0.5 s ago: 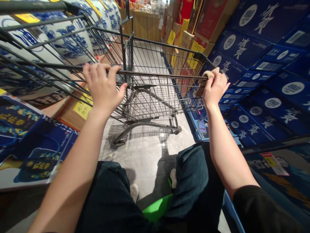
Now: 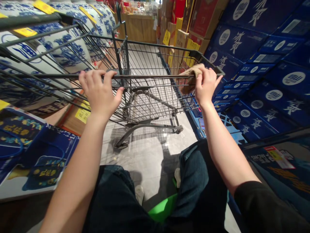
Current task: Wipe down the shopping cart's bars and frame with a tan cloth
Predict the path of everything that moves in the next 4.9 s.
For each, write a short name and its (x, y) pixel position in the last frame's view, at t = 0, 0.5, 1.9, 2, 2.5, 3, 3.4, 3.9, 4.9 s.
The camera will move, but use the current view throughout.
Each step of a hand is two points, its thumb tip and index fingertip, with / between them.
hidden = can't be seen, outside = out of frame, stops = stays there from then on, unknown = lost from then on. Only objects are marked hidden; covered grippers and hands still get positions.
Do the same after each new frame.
tan cloth: (192, 76) (179, 73) (205, 75) (205, 74) (205, 73) (200, 75) (175, 77) (177, 76) (200, 77)
left hand: (129, 103)/(118, 64) (130, 108)/(125, 70) (126, 94)/(120, 73) (125, 92)/(119, 72) (123, 90)/(114, 72) (124, 89)/(114, 71) (124, 89)/(114, 71) (125, 88)/(116, 70) (124, 88)/(116, 69)
right hand: (199, 77)/(196, 70) (185, 78)/(183, 70) (213, 73)/(207, 70) (210, 74)/(206, 71) (208, 73)/(204, 71) (204, 75)/(200, 70) (181, 79)/(178, 73) (176, 80)/(174, 72) (205, 73)/(203, 67)

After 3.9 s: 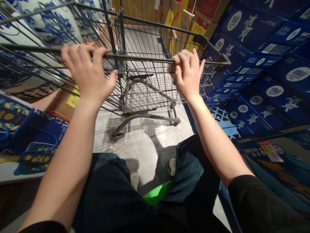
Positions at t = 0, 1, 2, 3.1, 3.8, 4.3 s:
tan cloth: (178, 61) (203, 65) (193, 67) (179, 64) (179, 65) (185, 62)
right hand: (177, 66)/(175, 57) (208, 60)/(206, 54) (205, 64)/(202, 57) (184, 73)/(181, 56) (187, 72)/(185, 58) (184, 74)/(181, 58)

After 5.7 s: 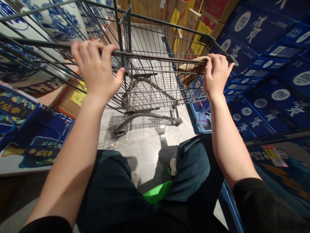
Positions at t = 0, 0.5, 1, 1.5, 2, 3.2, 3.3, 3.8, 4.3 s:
tan cloth: (195, 67) (182, 65) (197, 63) (206, 71) (198, 72) (198, 61) (195, 61) (210, 64) (214, 63)
right hand: (208, 64)/(203, 57) (187, 70)/(185, 57) (191, 70)/(195, 55) (213, 64)/(210, 54) (209, 66)/(203, 54) (212, 65)/(207, 58) (205, 66)/(199, 62) (220, 64)/(215, 59) (224, 64)/(223, 52)

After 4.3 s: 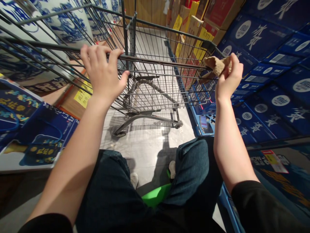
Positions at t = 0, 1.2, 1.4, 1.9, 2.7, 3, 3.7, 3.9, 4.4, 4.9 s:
tan cloth: (216, 67) (204, 72) (208, 72) (220, 70) (209, 70) (218, 69) (207, 68) (212, 71) (215, 72) (207, 71)
left hand: (129, 72)/(121, 51) (132, 71)/(126, 50) (131, 72)/(125, 51) (132, 73)/(125, 52) (132, 73)/(125, 51) (131, 73)/(124, 50) (131, 75)/(127, 51) (130, 75)/(128, 51) (130, 76)/(127, 52) (129, 76)/(126, 55)
right hand: (226, 69)/(225, 58) (207, 73)/(208, 65) (208, 74)/(208, 66) (221, 74)/(216, 67) (213, 76)/(208, 67) (218, 75)/(214, 66) (207, 73)/(202, 66) (219, 73)/(214, 66) (222, 75)/(217, 68) (213, 76)/(207, 67)

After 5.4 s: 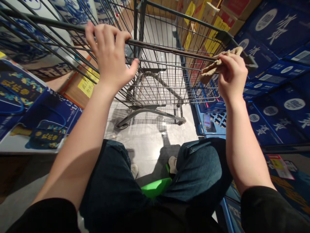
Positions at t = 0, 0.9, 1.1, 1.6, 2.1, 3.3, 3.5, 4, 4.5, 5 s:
tan cloth: (217, 63) (228, 62) (206, 62) (204, 57) (214, 61) (219, 62) (201, 62) (209, 61) (219, 61) (223, 63)
right hand: (222, 72)/(216, 59) (226, 69)/(224, 58) (206, 70)/(202, 56) (202, 65)/(199, 55) (211, 67)/(209, 59) (217, 66)/(214, 59) (199, 71)/(197, 55) (207, 68)/(204, 55) (217, 66)/(214, 57) (225, 64)/(221, 57)

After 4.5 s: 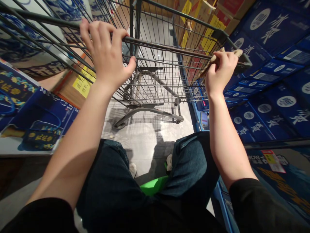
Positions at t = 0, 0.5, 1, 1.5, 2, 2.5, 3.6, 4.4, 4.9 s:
tan cloth: (215, 60) (218, 62) (210, 61) (192, 59) (192, 58) (198, 57) (215, 58) (193, 59) (192, 58)
right hand: (213, 64)/(209, 56) (221, 63)/(217, 56) (215, 63)/(212, 54) (197, 64)/(192, 52) (192, 65)/(188, 54) (196, 66)/(194, 54) (215, 61)/(208, 54) (194, 67)/(189, 54) (191, 69)/(185, 51)

